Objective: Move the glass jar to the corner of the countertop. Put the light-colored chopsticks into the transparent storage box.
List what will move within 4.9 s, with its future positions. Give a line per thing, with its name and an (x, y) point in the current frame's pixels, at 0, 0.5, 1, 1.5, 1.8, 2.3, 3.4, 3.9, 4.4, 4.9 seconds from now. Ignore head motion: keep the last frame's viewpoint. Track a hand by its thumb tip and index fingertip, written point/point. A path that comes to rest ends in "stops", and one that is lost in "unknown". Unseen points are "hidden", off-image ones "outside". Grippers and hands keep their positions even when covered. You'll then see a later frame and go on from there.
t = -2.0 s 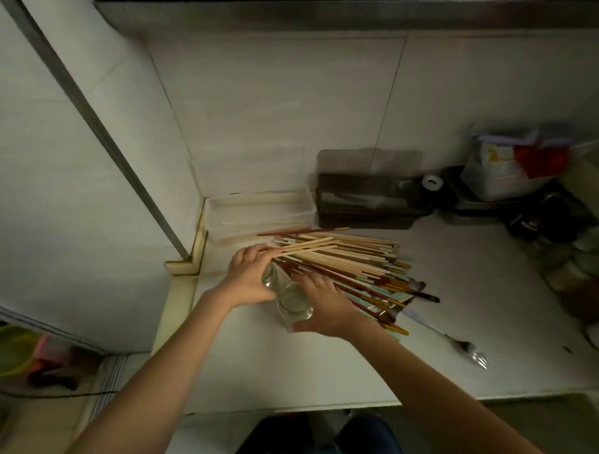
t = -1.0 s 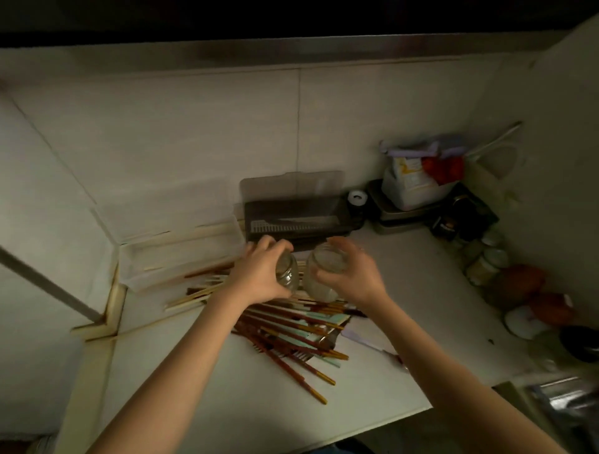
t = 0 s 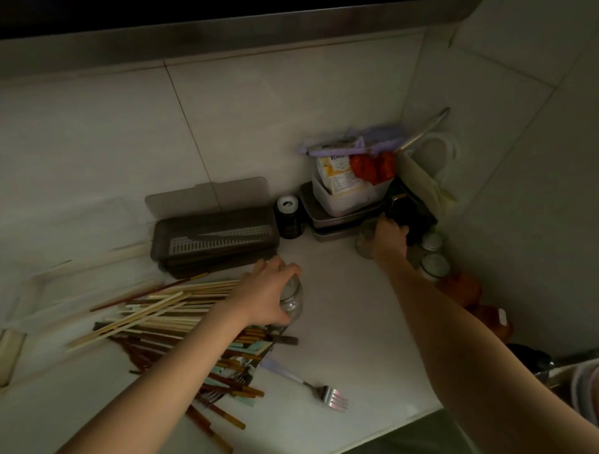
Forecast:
clear glass jar: (288, 298) (328, 274) (395, 265) (400, 263) (401, 260) (394, 265) (394, 265) (394, 265) (394, 265) hidden
transparent storage box with hinged lid: (89, 286) (89, 286) (89, 286) (89, 286) (89, 286) (89, 286) (89, 286) (89, 286) (88, 282) (71, 301)
left hand: (294, 316)/(303, 271) (335, 296)/(331, 249) (362, 286)/(382, 251) (370, 286)/(386, 251) (370, 287)/(385, 251) (293, 274)/(308, 260) (148, 296)/(156, 293) (132, 309)/(148, 289) (75, 308)/(83, 300) outside
right hand: (365, 237)/(384, 215) (330, 300)/(336, 249) (370, 276)/(409, 259) (387, 266)/(424, 259) (390, 261)/(427, 259) (352, 282)/(343, 252) (217, 257)/(199, 228) (204, 277)/(180, 248) (151, 279)/(121, 255) (148, 290)/(129, 288)

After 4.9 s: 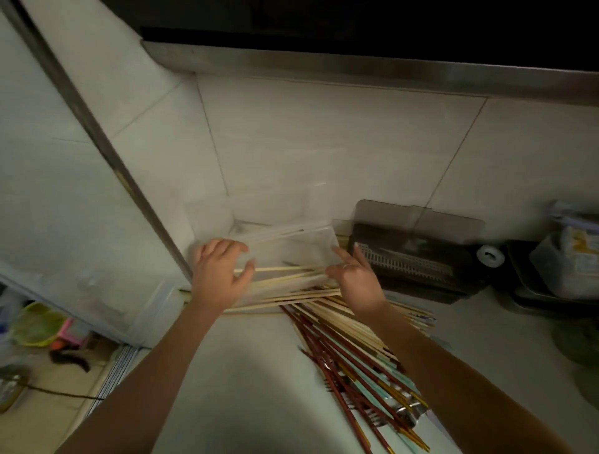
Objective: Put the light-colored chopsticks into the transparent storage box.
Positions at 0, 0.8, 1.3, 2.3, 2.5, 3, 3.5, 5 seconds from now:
transparent storage box with hinged lid: (276, 265) (223, 380) (240, 363) (241, 357) (243, 357) (242, 356) (244, 353) (239, 360)
pair of light wooden chopsticks: hidden hidden hidden hidden hidden hidden (348, 296) (221, 305)
left hand: (251, 262)/(245, 255) (135, 357)/(139, 366) (158, 332)/(157, 342) (182, 330)/(162, 303) (192, 332)/(185, 304) (191, 330)/(185, 304) (197, 328)/(193, 301) (227, 343)/(235, 328)
right hand: (342, 286)/(329, 277) (295, 349)/(278, 325) (345, 319)/(346, 309) (345, 323)/(349, 309) (344, 325)/(350, 315) (342, 325)/(348, 317) (357, 306)/(357, 294) (231, 325)/(226, 325)

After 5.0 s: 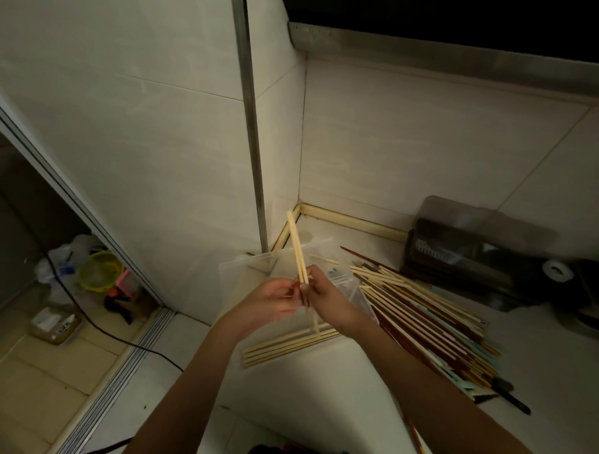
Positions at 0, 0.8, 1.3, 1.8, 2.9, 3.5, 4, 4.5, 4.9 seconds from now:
pair of light wooden chopsticks: (301, 265) (305, 317) (303, 327) (313, 316) hidden hidden hidden hidden hidden
pair of light wooden chopsticks: hidden hidden hidden (371, 271) (347, 276) (293, 318) (290, 326) (307, 322) hidden
left hand: (302, 300)/(310, 288) (278, 322)/(274, 334) (282, 340)/(281, 324) (297, 311)/(300, 296) (302, 255)/(309, 250) (265, 320)/(263, 327) (267, 342)/(266, 322) (316, 288)/(315, 291) (384, 289)/(391, 287)
right hand: (304, 286)/(300, 285) (333, 310)/(321, 305) (334, 312)/(321, 306) (372, 279)/(369, 264) (369, 288)/(357, 265) (320, 318)/(324, 321) (322, 321)/(320, 314) (390, 275)/(388, 274) (405, 323)/(400, 309)

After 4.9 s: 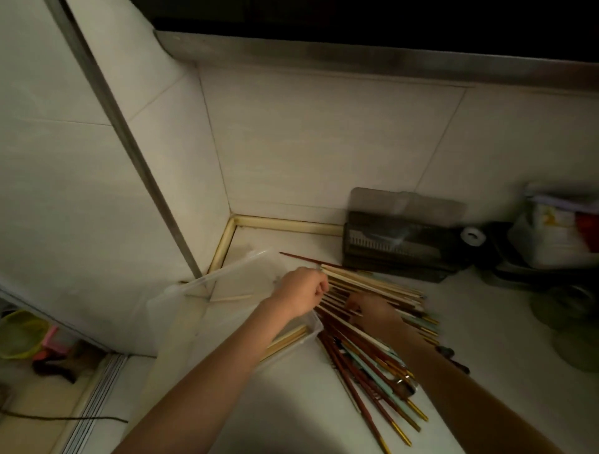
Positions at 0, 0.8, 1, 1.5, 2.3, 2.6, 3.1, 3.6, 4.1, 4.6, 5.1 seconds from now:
transparent storage box with hinged lid: (267, 342) (267, 342) (267, 342) (267, 342) (267, 342) (267, 342) (255, 348) (258, 345) (258, 343) (251, 350) (249, 351)
pair of light wooden chopsticks: hidden hidden (352, 302) (346, 284) (247, 345) (236, 357) hidden hidden hidden hidden hidden
light wooden chopstick: hidden hidden hidden hidden hidden hidden hidden (359, 277) (357, 279) (284, 308) (264, 344)
left hand: (323, 291)/(329, 287) (329, 303)/(331, 307) (339, 293)/(338, 294) (318, 288)/(319, 286) (233, 347)/(244, 342) (237, 335)/(247, 331) (260, 310)/(249, 301) (256, 309)/(253, 300) (258, 309)/(255, 301) (253, 317)/(254, 300) (233, 326)/(241, 304)
right hand: (351, 317)/(345, 303) (356, 327)/(356, 320) (368, 312)/(362, 312) (366, 291)/(362, 285) (296, 305)/(289, 306) (282, 328)/(277, 329) (344, 273)/(335, 260) (354, 284)/(349, 269) (355, 281)/(348, 278) (282, 310)/(258, 303) (257, 344)/(248, 346)

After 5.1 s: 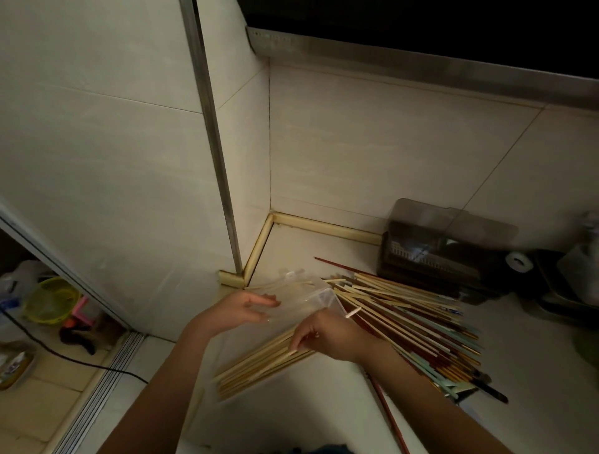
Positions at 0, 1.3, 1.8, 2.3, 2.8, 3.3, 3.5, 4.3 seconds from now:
transparent storage box with hinged lid: (276, 348) (281, 347) (282, 350) (275, 348) (282, 342) (284, 340) (284, 338) (290, 340)
light wooden chopstick: hidden (372, 288) (348, 299) (262, 357) hidden hidden hidden hidden
light wooden chopstick: hidden (291, 287) (291, 287) (291, 287) (297, 286) (306, 293) (370, 268) (280, 339)
left hand: (272, 321)/(282, 300) (272, 321)/(281, 304) (271, 321)/(279, 304) (207, 300)/(207, 297) (210, 308)/(191, 302) (212, 299)/(200, 293) (215, 293)/(205, 288) (229, 289)/(220, 276)
right hand: (298, 342)/(289, 343) (364, 286)/(357, 282) (355, 300)/(347, 294) (287, 342)/(278, 336) (340, 285)/(331, 274) (345, 286)/(340, 285) (384, 279)/(374, 265) (329, 318)/(319, 309)

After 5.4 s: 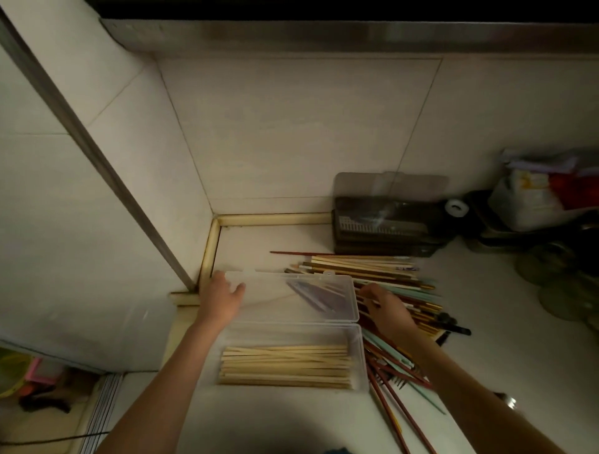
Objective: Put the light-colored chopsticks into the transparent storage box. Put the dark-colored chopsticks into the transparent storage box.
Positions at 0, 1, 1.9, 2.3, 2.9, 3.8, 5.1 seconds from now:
transparent storage box with hinged lid: (288, 356) (297, 360) (293, 355) (292, 362) (313, 376) (340, 371) (340, 371)
pile of mixed dark and light chopsticks: (379, 304) (384, 299) (382, 280) (379, 281) (365, 266) (358, 266) (369, 271)
light wooden chopstick: hidden hidden hidden hidden hidden (360, 249) (331, 348)
left hand: (242, 285)/(231, 282) (329, 260)/(330, 253) (347, 281)/(338, 279) (344, 288)/(340, 274) (379, 281)/(377, 282) (320, 255)/(330, 250) (326, 324)/(325, 316)
right hand: (366, 297)/(358, 292) (364, 399)/(380, 367) (398, 338)/(395, 304) (381, 315)/(381, 292) (381, 291)/(379, 267) (397, 258)/(391, 253) (388, 332)/(384, 330)

